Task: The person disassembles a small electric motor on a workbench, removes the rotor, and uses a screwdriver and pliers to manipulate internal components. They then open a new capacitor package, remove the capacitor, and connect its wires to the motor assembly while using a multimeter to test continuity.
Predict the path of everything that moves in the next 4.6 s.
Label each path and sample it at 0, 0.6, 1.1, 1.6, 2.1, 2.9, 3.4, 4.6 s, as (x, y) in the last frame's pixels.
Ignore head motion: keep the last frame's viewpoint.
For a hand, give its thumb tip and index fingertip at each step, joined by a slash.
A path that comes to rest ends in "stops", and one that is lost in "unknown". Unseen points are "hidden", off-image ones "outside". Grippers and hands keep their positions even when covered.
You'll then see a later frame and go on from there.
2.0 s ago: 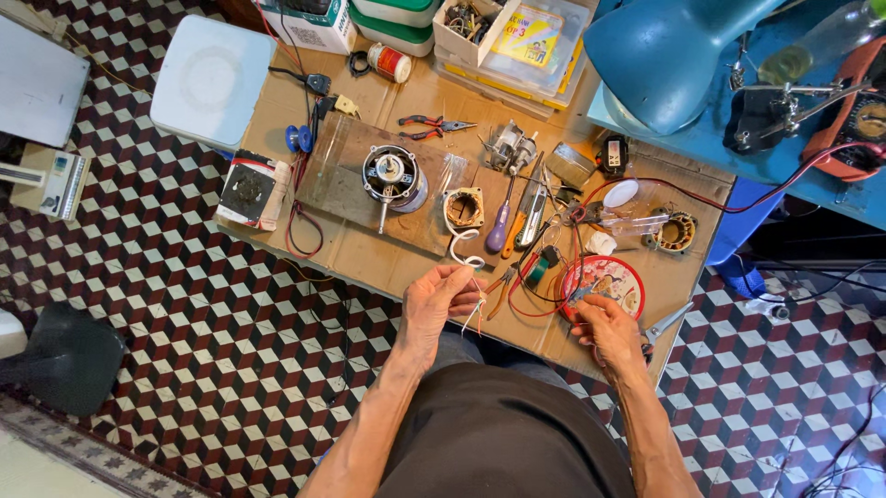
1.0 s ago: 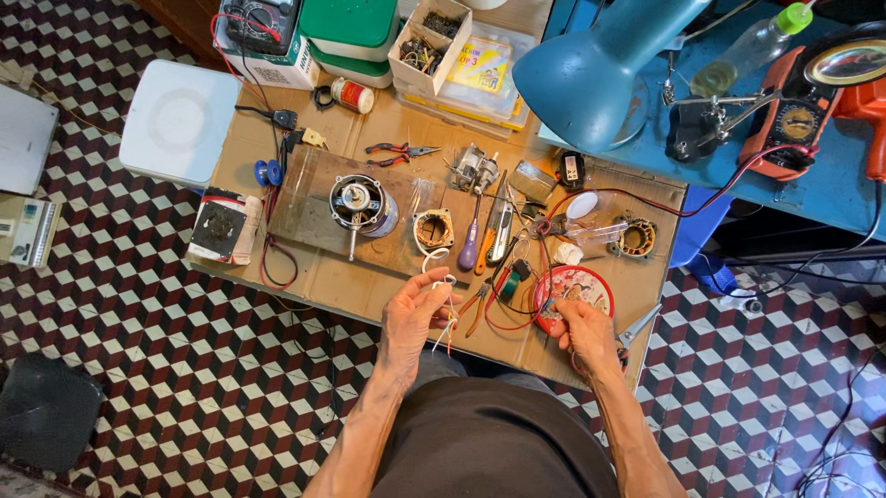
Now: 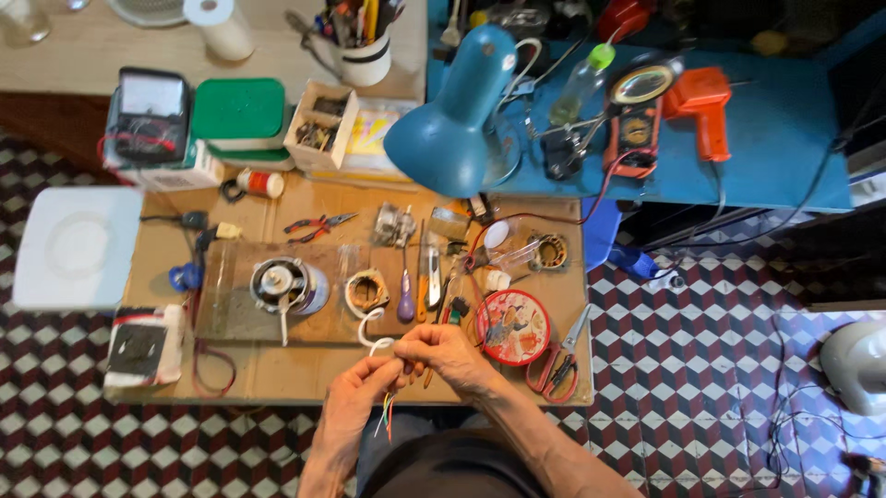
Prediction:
orange digital multimeter: (634, 136) (634, 136) (628, 123) (567, 286) (524, 315) (526, 311) (523, 313) (517, 312)
coiled white stator cable: (375, 339) (364, 326) (362, 329) (380, 314) (380, 318) (381, 326) (384, 323) (375, 323)
left hand: (390, 368)/(400, 371) (371, 320)/(379, 326) (345, 318)/(349, 323) (380, 320)/(384, 322) (387, 331)/(390, 332) (392, 342)/(396, 343) (403, 339)/(406, 341) (386, 341)/(391, 343)
right hand: (401, 346)/(400, 356) (606, 174)/(641, 167) (606, 137)/(653, 127) (539, 305)/(577, 289) (535, 336)/(545, 326) (521, 329)/(528, 336) (521, 327)/(526, 342) (523, 336)/(525, 330)

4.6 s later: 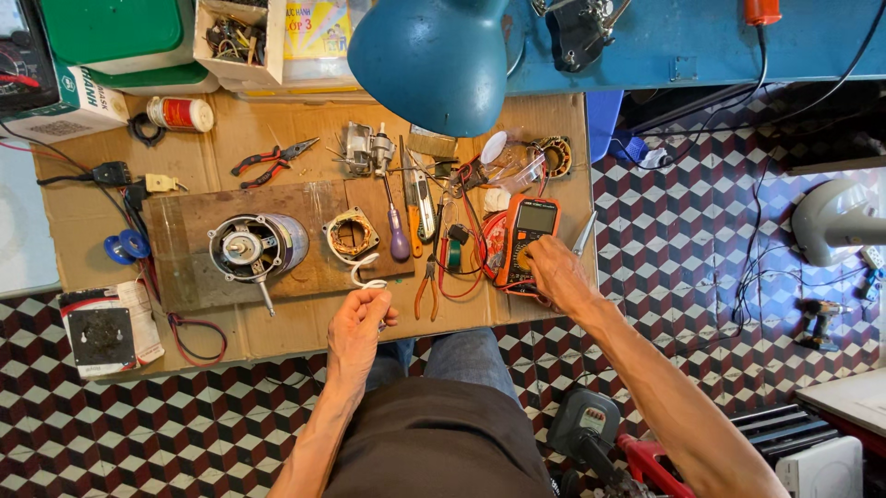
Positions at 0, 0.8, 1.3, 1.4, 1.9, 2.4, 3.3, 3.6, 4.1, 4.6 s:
orange digital multimeter: (527, 242) (528, 244) (534, 242) (531, 238) (625, 233) (594, 265) (530, 247) stops
red and black test leads: (471, 242) (471, 242) (471, 242) (471, 242) (521, 254) (515, 214) (476, 230) (465, 223) (457, 217) (463, 205)
clear plastic package: (516, 166) (516, 166) (516, 166) (516, 166) (516, 166) (516, 166) (516, 166) (499, 148) (528, 132) outside
left hand: (385, 298)/(388, 297) (391, 295)/(396, 295) (408, 301)/(411, 301) (417, 300)/(418, 301) (522, 230)/(538, 254) (520, 168)/(531, 181) (509, 255)/(507, 263) (496, 251)/(495, 251) (494, 245)/(494, 235) (486, 222)/(484, 212)
right hand: (530, 262)/(532, 255) (534, 272)/(527, 263) (496, 256)/(570, 238) (497, 253)/(567, 236) (583, 247)/(663, 226) (556, 276)/(615, 257) (505, 200)/(491, 135) (505, 196)/(485, 140) (524, 157)/(538, 121) outside/(668, 12)

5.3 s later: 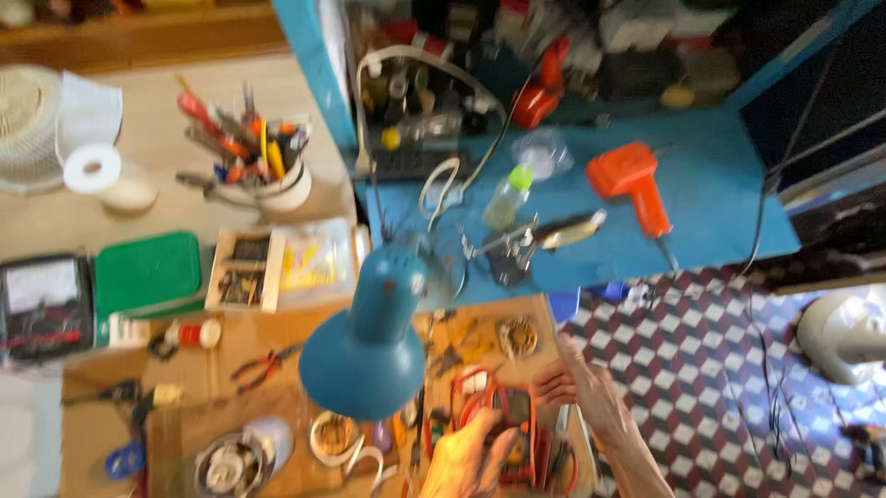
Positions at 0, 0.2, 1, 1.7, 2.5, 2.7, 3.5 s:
coiled white stator cable: (368, 461) (368, 461) (368, 461) (368, 461) (368, 461) (380, 461) (369, 489)
red and black test leads: (473, 398) (526, 469) outside outside outside outside (445, 453)
left hand: (511, 436)/(507, 413) outside outside outside outside/(378, 476) (404, 472)/(406, 470) (369, 476)/(366, 466)
right hand: (569, 333)/(542, 367) (549, 414)/(507, 435) outside outside outside outside (411, 459)/(419, 466)

